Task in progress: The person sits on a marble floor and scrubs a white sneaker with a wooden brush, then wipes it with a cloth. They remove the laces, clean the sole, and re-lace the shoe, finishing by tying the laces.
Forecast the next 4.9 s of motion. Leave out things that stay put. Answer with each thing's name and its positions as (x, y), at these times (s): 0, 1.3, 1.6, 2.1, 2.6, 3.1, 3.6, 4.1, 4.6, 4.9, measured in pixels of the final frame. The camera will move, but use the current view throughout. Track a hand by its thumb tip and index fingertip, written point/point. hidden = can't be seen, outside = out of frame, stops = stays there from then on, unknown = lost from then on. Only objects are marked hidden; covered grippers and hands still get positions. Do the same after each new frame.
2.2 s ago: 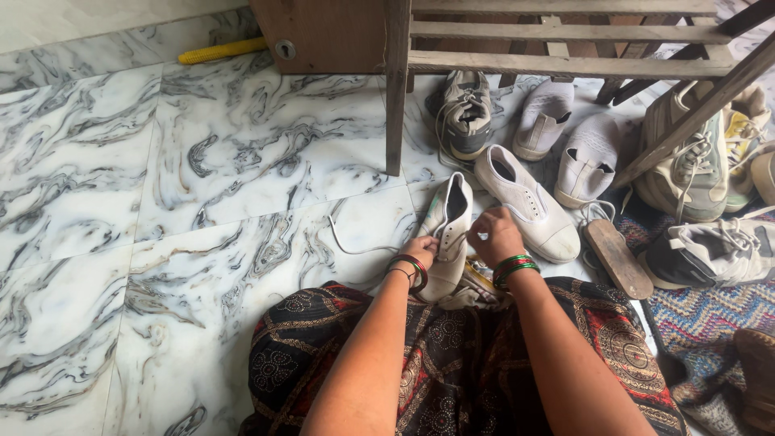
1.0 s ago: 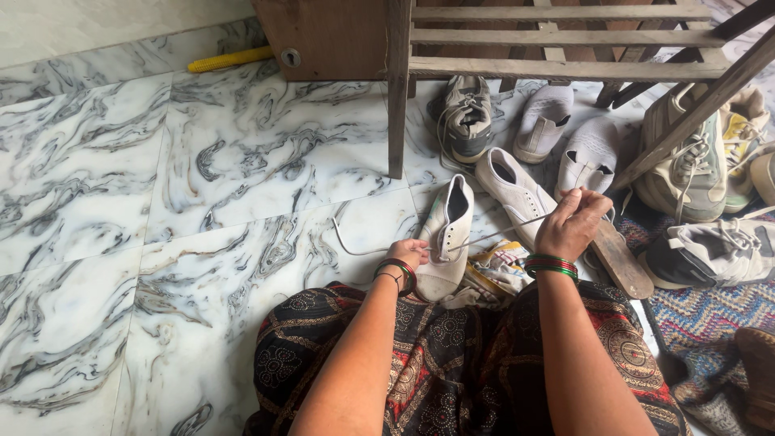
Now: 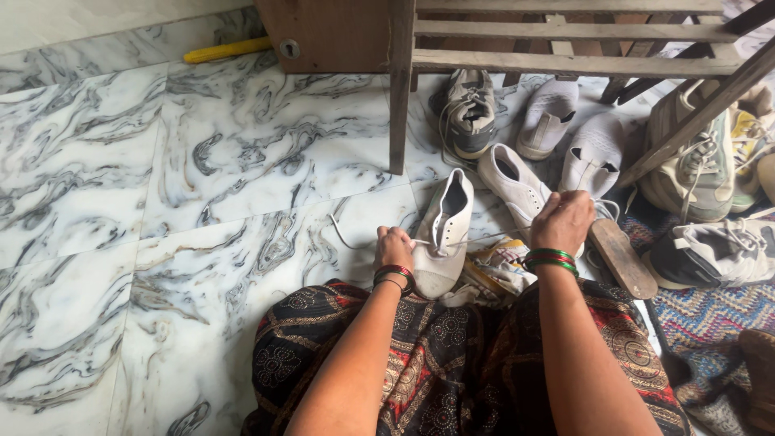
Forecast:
white shoelace: (446, 246) (449, 245) (486, 202) (465, 225) (440, 246) (434, 232) (438, 237) (446, 244) (452, 238) (447, 232)
left hand: (412, 244)/(408, 245) (438, 186)/(441, 177) (485, 209)/(488, 177) (469, 214)/(464, 199) (438, 217)/(438, 219) (433, 232)/(429, 235) (435, 239)/(433, 239) (433, 239)/(439, 238) (435, 239)/(440, 237) (440, 239)/(444, 237)
right hand: (554, 194)/(560, 200) (487, 213)/(483, 216) (498, 197)/(475, 210) (476, 211)/(466, 212) (452, 236)/(448, 228) (457, 240)/(447, 215) (453, 233)/(460, 225) (461, 241)/(465, 228) (461, 235)/(463, 225) (453, 242)/(462, 219)

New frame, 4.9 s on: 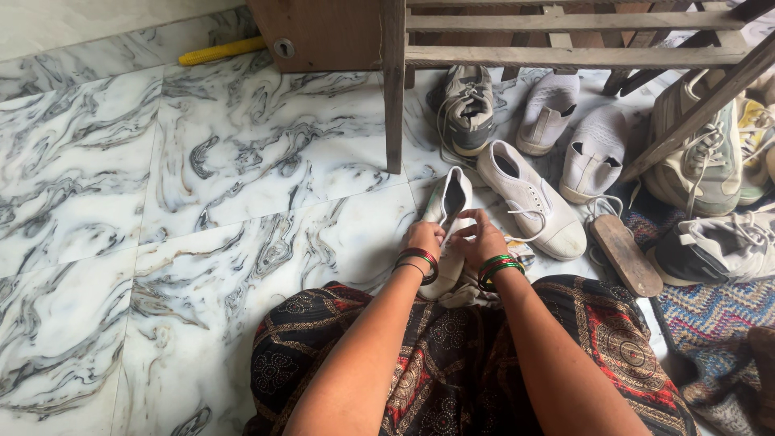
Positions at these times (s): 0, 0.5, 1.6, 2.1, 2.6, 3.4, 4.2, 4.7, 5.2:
white canvas sneaker: (447, 234) (446, 234) (448, 234) (450, 235) (450, 235) (447, 231) (448, 231) (436, 236) (425, 245)
white shoelace: (448, 233) (453, 227) (476, 214) (488, 185) (477, 174) (453, 239) (454, 232) (465, 224) (459, 233)
left hand: (440, 239)/(444, 237) (444, 234)/(443, 236) (459, 235)/(455, 222) (469, 213)/(464, 210) (465, 198)/(461, 197) (427, 225)/(435, 217) (444, 228)/(447, 214) (420, 228)/(425, 221) (418, 242)/(414, 232)
right hand: (454, 242)/(463, 218) (454, 242)/(465, 216) (538, 186)/(552, 174) (558, 182)/(569, 173) (507, 204)/(509, 195) (466, 241)/(457, 234) (461, 215)/(465, 229) (504, 186)/(495, 206) (541, 182)/(522, 187)

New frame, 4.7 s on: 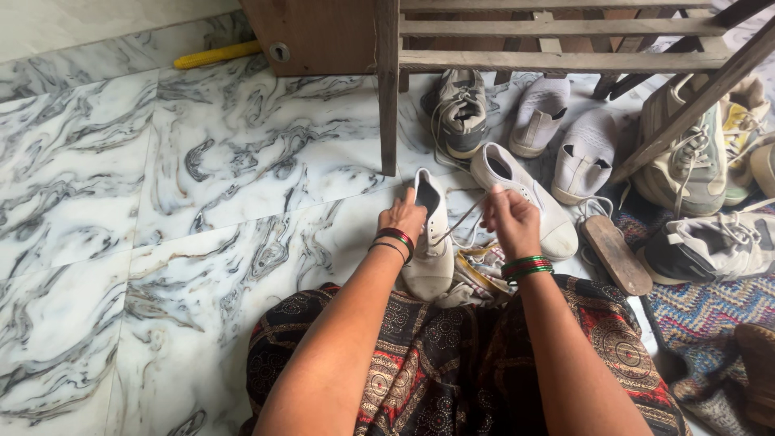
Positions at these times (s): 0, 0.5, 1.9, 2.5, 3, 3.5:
white canvas sneaker: (430, 237) (419, 246) (412, 253) stops
white shoelace: (458, 225) (453, 235) (423, 254) (424, 253) stops
left hand: (414, 230)/(419, 223) (412, 244)/(409, 234) (411, 259)/(410, 250) stops
right hand: (496, 188)/(488, 208) (532, 184)/(514, 189) (426, 258)/(425, 250) (421, 256)/(429, 266) (426, 268)/(429, 266) (421, 270)/(430, 272)

